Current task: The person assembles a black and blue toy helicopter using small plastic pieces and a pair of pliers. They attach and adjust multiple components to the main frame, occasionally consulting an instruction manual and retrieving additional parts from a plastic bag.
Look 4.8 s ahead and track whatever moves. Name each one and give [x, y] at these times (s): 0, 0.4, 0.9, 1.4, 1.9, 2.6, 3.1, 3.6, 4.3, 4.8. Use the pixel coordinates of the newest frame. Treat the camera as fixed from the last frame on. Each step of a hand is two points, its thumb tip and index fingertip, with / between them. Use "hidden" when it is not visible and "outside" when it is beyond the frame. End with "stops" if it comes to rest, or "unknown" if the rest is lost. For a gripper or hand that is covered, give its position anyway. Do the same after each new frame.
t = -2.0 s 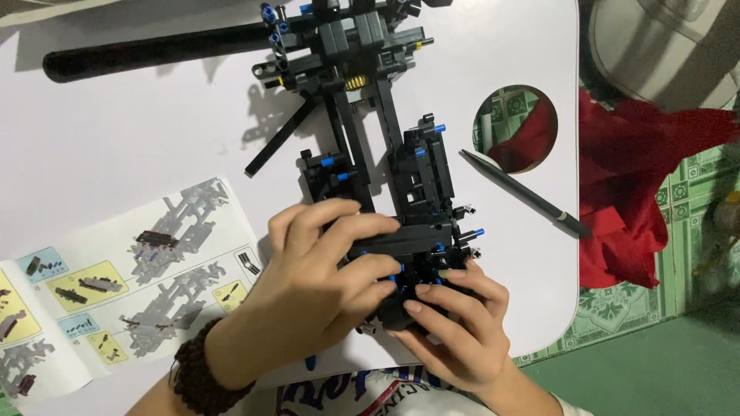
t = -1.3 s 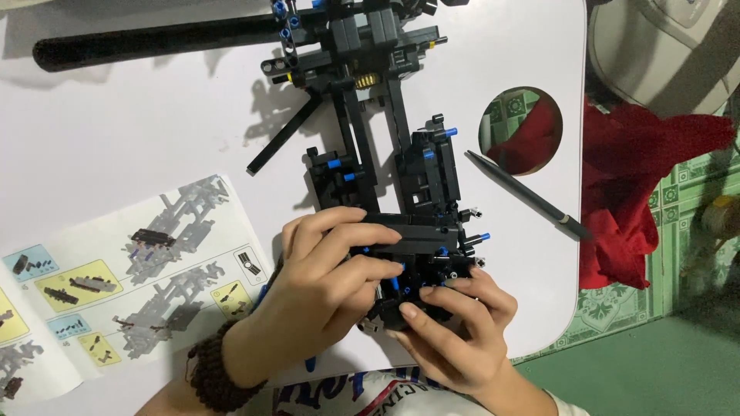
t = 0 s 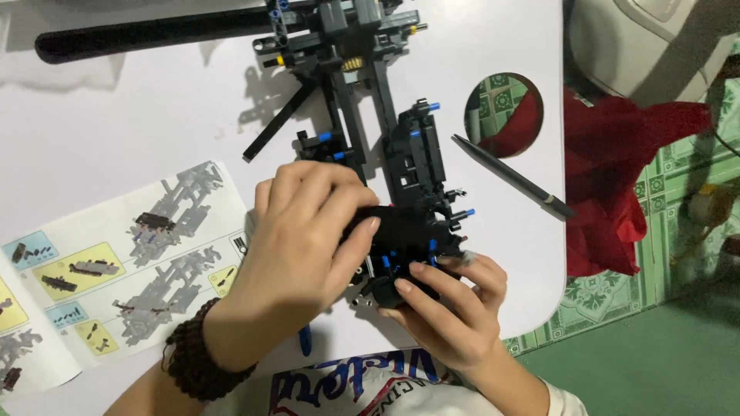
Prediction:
flat black panel assembly with blue pins: [393, 229] [398, 230] [394, 226] [398, 227] [398, 225] [400, 224] [384, 216] [236, 227] [229, 242] [229, 242]
curved black end piece: hidden [416, 286] [416, 286] [420, 286] [415, 283] [408, 281] [402, 280] [399, 286] stops
left hand: [371, 227]/[374, 206] [369, 223]/[367, 222] [364, 210]/[363, 212] [361, 216]/[373, 208] [355, 213]/[371, 207] [358, 212]/[373, 204] [328, 203]/[336, 188] [228, 256]/[216, 225] [354, 288]/[356, 274] [357, 282]/[359, 272]
right hand: [382, 306]/[398, 284] [480, 275]/[505, 240] [421, 300]/[448, 270] [420, 294]/[452, 255] [420, 311]/[432, 244] [419, 302]/[428, 247] [418, 297]/[428, 242] [417, 297]/[427, 245] [415, 302]/[423, 249] [418, 305]/[438, 248]

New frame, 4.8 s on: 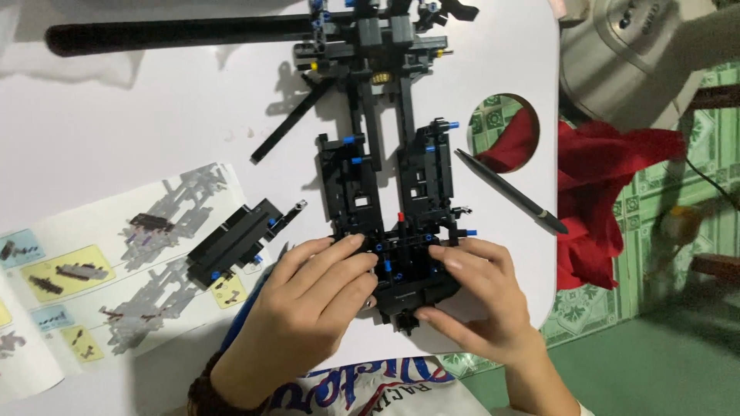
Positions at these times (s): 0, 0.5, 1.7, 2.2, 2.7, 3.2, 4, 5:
black toy model chassis: [387, 168] [383, 165] [382, 171] [387, 172] [388, 176] [382, 175] [387, 176] [380, 181]
left hand: [368, 290]/[369, 280] [429, 316]/[426, 251] [440, 304]/[433, 256] [423, 290]/[431, 263] [422, 297]/[435, 274] [389, 339]/[378, 268] [381, 318]/[369, 286] [406, 317]/[387, 253]
right hand: [420, 314]/[444, 259] [442, 306]/[464, 254] [439, 303]/[453, 256] [428, 315]/[441, 276] [428, 307]/[444, 272] [415, 313]/[436, 274] [411, 315]/[433, 275] [410, 308]/[426, 268]

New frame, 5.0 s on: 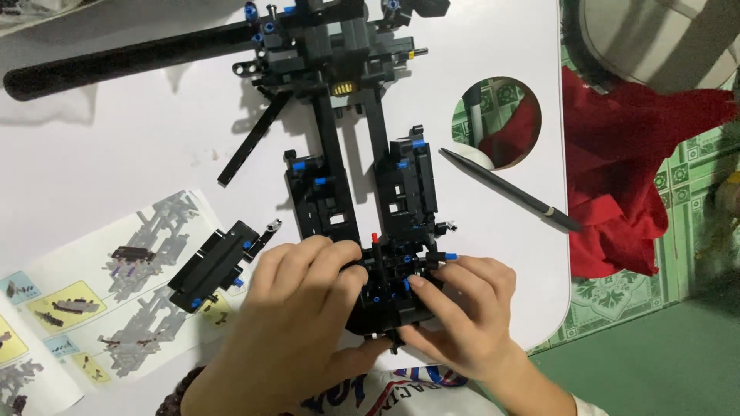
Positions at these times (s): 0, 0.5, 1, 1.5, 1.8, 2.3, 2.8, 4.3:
left hand: [387, 334]/[362, 268] [378, 321]/[365, 272] [359, 328]/[358, 277] [360, 300]/[363, 280] [361, 328]/[366, 272] [407, 323]/[396, 287] [381, 325]/[398, 299] [335, 318]/[336, 294]
right hand: [399, 316]/[414, 277] [383, 326]/[412, 278] [387, 322]/[412, 277] [392, 320]/[412, 275] [391, 324]/[412, 277] [422, 321]/[437, 286] [420, 319]/[436, 284] [408, 310]/[424, 266]

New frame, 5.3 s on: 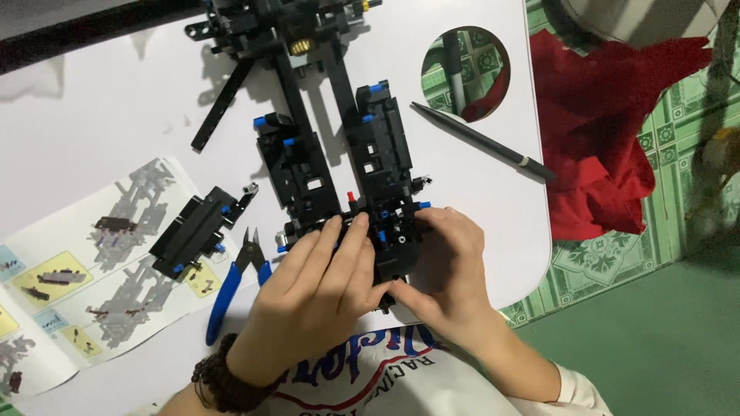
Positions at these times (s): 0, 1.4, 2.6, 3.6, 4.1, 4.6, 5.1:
black toy model chassis: [330, 141] [343, 139] [337, 136] [339, 134] [344, 130] [343, 135] [339, 134]
flat black panel assembly with blue pins: [195, 231] [270, 229] [355, 208] [343, 207] [314, 188] [339, 197] [357, 218]
left hand: [393, 274]/[371, 238] [234, 232]/[272, 189] [350, 195]/[363, 185] [331, 185]/[350, 170] [292, 170]/[317, 153] [332, 182]/[342, 178] [356, 197]/[360, 186]
right hand: [387, 281]/[430, 215] [387, 283]/[421, 225] stops

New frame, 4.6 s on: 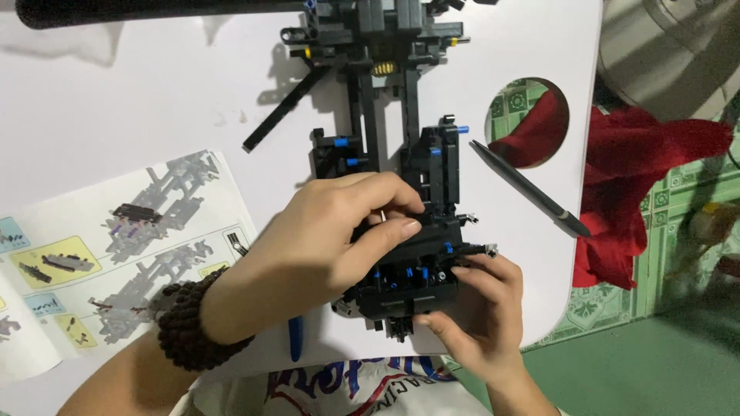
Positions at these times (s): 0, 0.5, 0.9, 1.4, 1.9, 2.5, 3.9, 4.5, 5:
black toy model chassis: [391, 164] [393, 168] [396, 167] [395, 168] [399, 170] [395, 166] [397, 172] [395, 191] [392, 184]
flat black panel assembly with blue pins: [407, 243] [421, 266] [422, 270] [418, 273] [414, 256] [408, 253] [228, 214] stops
small black connector with silver tip: hidden hidden hidden hidden hidden hidden [352, 315] [342, 280] [345, 308]
left hand: [408, 230]/[413, 223] [427, 246]/[430, 234] [426, 257]/[427, 240] [426, 266]/[425, 251] [419, 248]/[420, 238] [410, 241]/[416, 222] [343, 307]/[353, 299] [336, 265]/[339, 256] [346, 316]/[353, 290]
right hand: [419, 317]/[460, 271] [417, 320]/[461, 272] [420, 320]/[469, 283] [418, 324]/[468, 285] [419, 322]/[467, 282] [418, 321]/[465, 279] [377, 318]/[393, 289] [368, 344]/[386, 314] [425, 330]/[430, 298]

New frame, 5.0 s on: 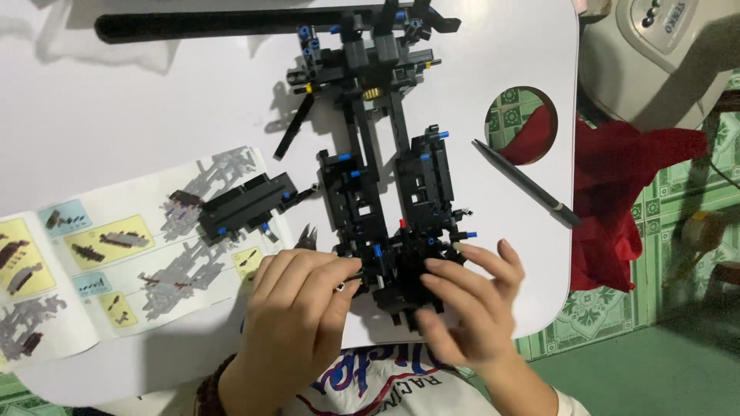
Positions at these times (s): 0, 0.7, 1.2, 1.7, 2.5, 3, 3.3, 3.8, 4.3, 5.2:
small black connector with silver tip: [349, 283] [332, 374] [360, 346] [298, 275] [249, 266] stops
small black piece with blue pin: hidden [353, 359] [377, 353] [435, 335] [374, 313] [379, 280] [296, 256] [286, 249] stops
curved black end piece: hidden [411, 284] [411, 284] [411, 284] [411, 284] [411, 284] [417, 282] [432, 276] [447, 280] [457, 314]
left hand: [350, 290]/[356, 269] [331, 388]/[337, 370] [361, 379]/[362, 362] [294, 294]/[298, 280] [386, 332]/[375, 291] [384, 287]/[389, 253] [304, 275]/[298, 247] [403, 296]/[405, 261] [417, 308]/[425, 283] [422, 356]/[440, 326]
right hand: [421, 310]/[425, 281] [359, 359]/[352, 344] [380, 358]/[373, 336] [437, 327]/[428, 307] [399, 328]/[418, 288] [410, 328]/[439, 303] [433, 318]/[469, 281] [428, 320]/[460, 270] [444, 315]/[453, 275] [450, 309]/[462, 290]

